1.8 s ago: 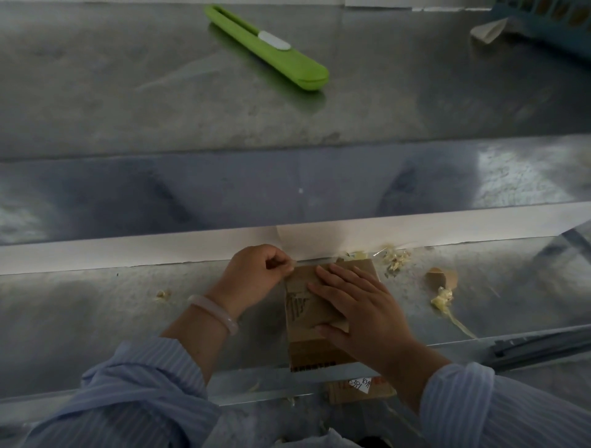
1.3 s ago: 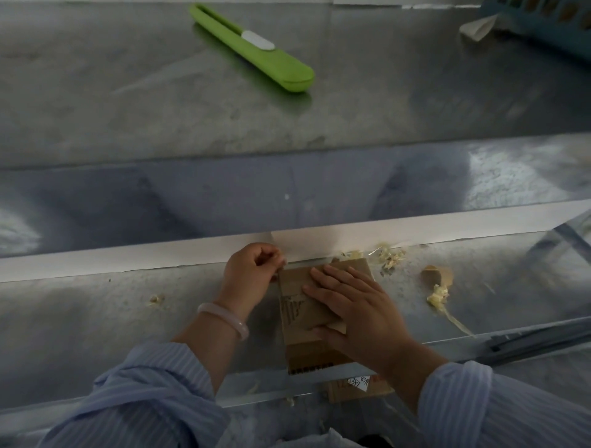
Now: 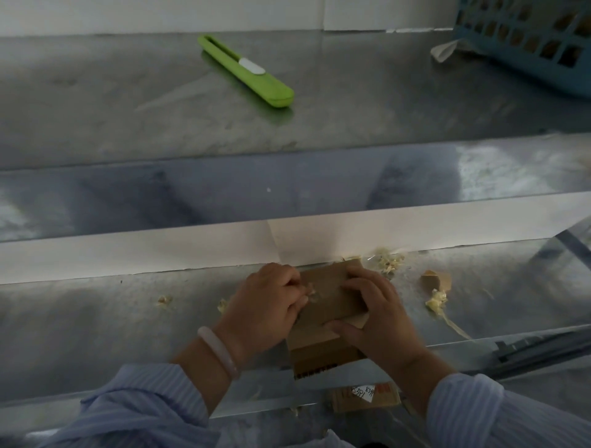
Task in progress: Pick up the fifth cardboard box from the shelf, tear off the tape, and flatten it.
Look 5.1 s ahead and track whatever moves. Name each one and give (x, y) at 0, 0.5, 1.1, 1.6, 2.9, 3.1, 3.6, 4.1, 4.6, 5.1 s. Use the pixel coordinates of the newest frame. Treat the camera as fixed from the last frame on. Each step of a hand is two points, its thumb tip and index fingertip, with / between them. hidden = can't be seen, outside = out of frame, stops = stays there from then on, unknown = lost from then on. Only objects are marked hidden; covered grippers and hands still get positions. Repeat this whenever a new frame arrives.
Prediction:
small brown cardboard box: (325, 316) (336, 307) (339, 308) (336, 310) (339, 312) (338, 312) (338, 312) (337, 314) (328, 322) (327, 323)
crumpled strip of clear tape: hidden hidden (374, 315) (372, 320) (380, 289) (374, 292) (375, 287) (376, 292) (363, 311) (366, 311)
left hand: (307, 295)/(305, 290) (331, 297)/(320, 260) (341, 295)/(332, 262) (342, 296)/(330, 265) (345, 302)/(339, 269) (345, 302)/(339, 269) (344, 303)/(341, 269) (342, 306)/(343, 272) (328, 314)/(341, 280) (328, 311)/(341, 281)
right hand: (327, 323)/(340, 286) (366, 300)/(366, 286) (369, 307)/(371, 306) (374, 310)/(372, 318) (386, 279)/(379, 271) (374, 301)/(371, 289) (378, 278)/(383, 283) (393, 285)/(383, 269) (371, 296)/(363, 287) (374, 286)/(359, 290)

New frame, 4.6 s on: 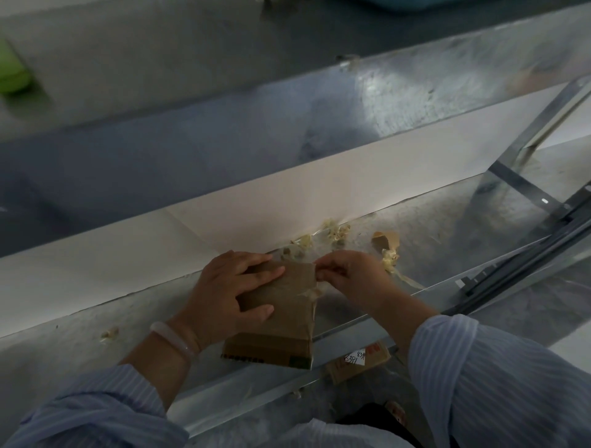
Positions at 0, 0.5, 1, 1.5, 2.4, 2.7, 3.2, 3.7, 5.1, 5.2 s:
small brown cardboard box: (275, 312) (274, 313) (274, 316) (276, 314) (277, 310) (280, 305) (281, 307) (284, 309) (289, 305) (289, 305)
crumpled strip of clear tape: (314, 290) (317, 289) (316, 291) (317, 289) (318, 278) (322, 271) (321, 272) (320, 264) (301, 260) (307, 256)
left hand: (273, 304)/(282, 265) (272, 301)/(282, 266) (272, 302)/(282, 267) (271, 302)/(281, 268) (275, 297)/(281, 265) (282, 291)/(283, 259) (281, 288)/(276, 246) (283, 290)/(282, 251) (290, 288)/(283, 247) (290, 287)/(275, 238)
right hand: (319, 273)/(310, 266) (320, 262)/(307, 270) (320, 282)/(312, 276) (320, 273)/(315, 273) (323, 253)/(317, 255) (333, 265)/(330, 267) (314, 283)/(317, 272) (314, 267)/(325, 271) (296, 263)/(297, 264) (299, 266)/(298, 256)

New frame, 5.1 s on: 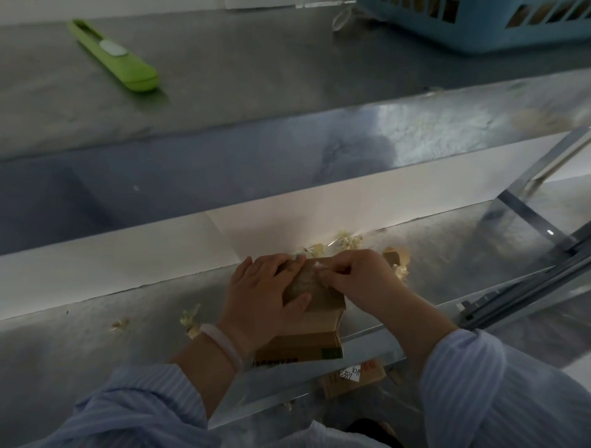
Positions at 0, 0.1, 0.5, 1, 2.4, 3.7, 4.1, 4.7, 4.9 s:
small brown cardboard box: (305, 309) (305, 309) (302, 311) (295, 308) (282, 301) (303, 315) (305, 309) stops
crumpled strip of clear tape: (319, 267) (325, 264) (310, 277) (321, 272) (315, 269) (295, 268) (282, 284) (311, 264) (306, 265)
left hand: (308, 292)/(301, 253) (308, 291)/(295, 244) (311, 292)/(290, 240) (274, 310)/(267, 276) (303, 310)/(279, 249) (302, 319)/(279, 264) (295, 309)/(280, 272) (292, 309)/(274, 270) (293, 308)/(275, 269)
right hand: (315, 269)/(315, 270) (317, 273)/(316, 263) (313, 276)/(314, 274) (323, 270)/(320, 259) (317, 276)/(319, 273) (304, 266)/(300, 266) (284, 284)/(287, 290) (317, 260)/(321, 263) (310, 271)/(309, 271)

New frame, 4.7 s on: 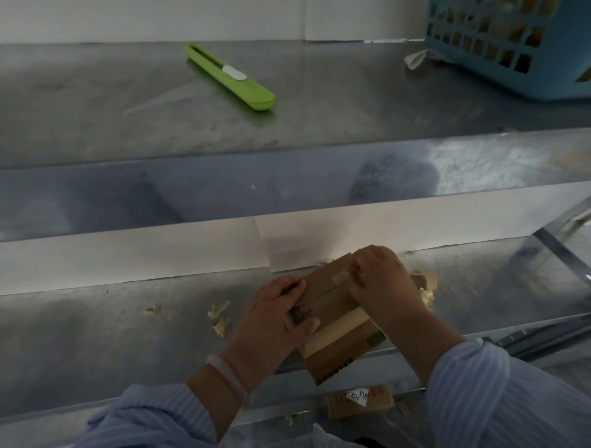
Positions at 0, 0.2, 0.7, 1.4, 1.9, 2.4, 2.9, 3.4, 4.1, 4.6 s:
small brown cardboard box: (334, 316) (334, 317) (337, 317) (334, 317) (339, 317) (341, 317) (343, 315) (343, 315) (338, 309) (346, 310)
crumpled strip of clear tape: (342, 276) (337, 277) (352, 273) (351, 281) (372, 269) (367, 271) (363, 270) (362, 277) hidden hidden
left hand: (320, 317)/(305, 278) (321, 317)/(306, 277) (322, 319)/(311, 278) (321, 318)/(309, 278) (323, 318)/(310, 279) (325, 319)/(312, 279) (326, 318)/(310, 280) (316, 319)/(310, 279) (313, 314)/(276, 295) (307, 306)/(308, 296)
right hand: (348, 273)/(352, 276) (340, 283)/(339, 283) (362, 268)/(364, 270) (347, 285)/(353, 271) (389, 271)/(372, 259) (368, 271)/(372, 262) (371, 271)/(362, 263) (367, 279)/(363, 280) (407, 259)/(398, 253) (388, 272)/(386, 298)

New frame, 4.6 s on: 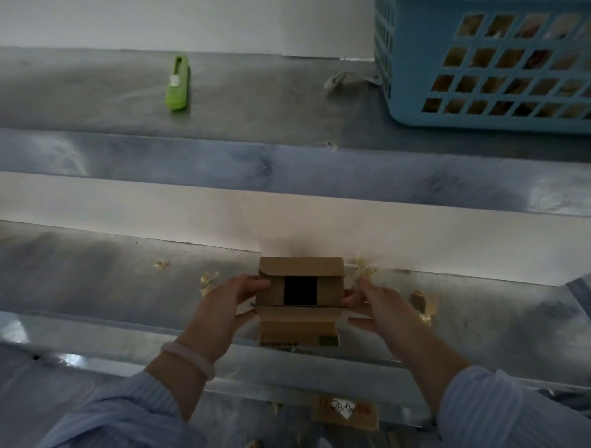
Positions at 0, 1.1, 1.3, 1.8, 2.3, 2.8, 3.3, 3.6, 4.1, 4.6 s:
small brown cardboard box: (300, 301) (310, 293) (307, 312) (294, 326) (292, 319) (288, 338) (101, 323) outside outside outside
left hand: (264, 288)/(269, 280) (245, 326)/(267, 277) (246, 360)/(280, 329) (281, 349)/(278, 308) (269, 320)/(272, 297) (246, 340)/(225, 332) (35, 337)/(24, 332) outside outside outside
right hand: (353, 279)/(343, 301) (347, 321)/(355, 270) (356, 350)/(353, 304) (325, 354)/(344, 314) (319, 329)/(317, 307) (328, 337)/(341, 327) (155, 325)/(161, 318) outside outside outside

